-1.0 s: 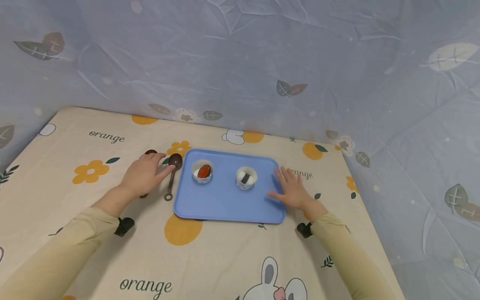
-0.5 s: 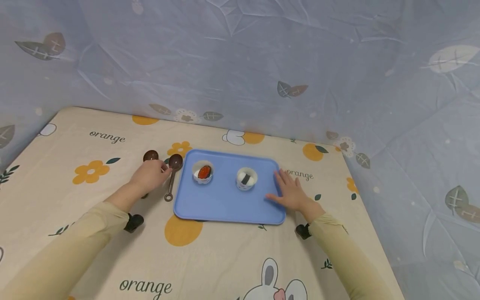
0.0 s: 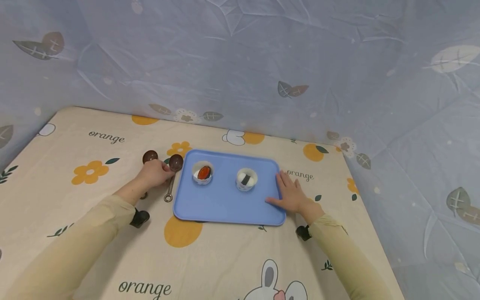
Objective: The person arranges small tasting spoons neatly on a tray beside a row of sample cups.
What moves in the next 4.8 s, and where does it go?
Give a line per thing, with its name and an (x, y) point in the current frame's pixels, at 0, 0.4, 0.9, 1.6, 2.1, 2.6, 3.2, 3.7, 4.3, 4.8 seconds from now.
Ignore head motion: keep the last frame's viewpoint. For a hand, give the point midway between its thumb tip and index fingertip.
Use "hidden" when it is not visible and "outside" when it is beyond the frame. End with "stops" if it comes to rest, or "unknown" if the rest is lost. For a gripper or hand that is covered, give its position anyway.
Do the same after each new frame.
brown spoon with ring-ended handle: (173, 175) (173, 175) (173, 175) (171, 174) (174, 171) (177, 169) (183, 165) (192, 165) (199, 165) (207, 166)
left hand: (166, 174) (169, 174) (169, 174) (168, 173) (169, 170) (173, 167) (180, 165) (189, 165) (194, 164) (201, 166)

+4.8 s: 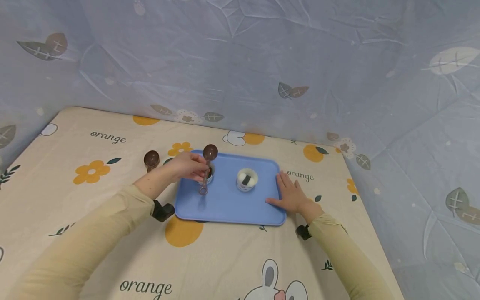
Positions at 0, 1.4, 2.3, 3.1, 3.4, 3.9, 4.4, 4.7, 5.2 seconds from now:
brown spoon with ring-ended handle: (208, 166) (225, 176) (227, 184) (225, 188) (224, 189) (220, 192) stops
left hand: (202, 166) (217, 176) (219, 183) (217, 189) (217, 189) (216, 189) (214, 183) (207, 179) (186, 164)

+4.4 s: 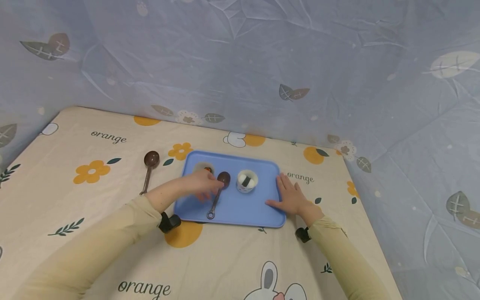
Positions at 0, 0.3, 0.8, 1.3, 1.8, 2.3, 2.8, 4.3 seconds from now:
left hand: (214, 184) (208, 179) (187, 165) (164, 161) (150, 161) (140, 163) (141, 169) (151, 169)

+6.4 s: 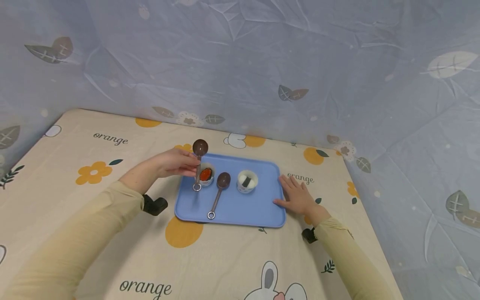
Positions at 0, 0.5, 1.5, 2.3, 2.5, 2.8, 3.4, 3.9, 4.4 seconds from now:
brown spoon with ring-ended handle: (199, 162) (212, 162) (241, 172) (259, 179) (262, 181) (267, 184) (271, 188) (272, 192) (269, 195)
left hand: (195, 163) (207, 165) (235, 173) (251, 181) (254, 183) (258, 185) (262, 188) (262, 192) (260, 195)

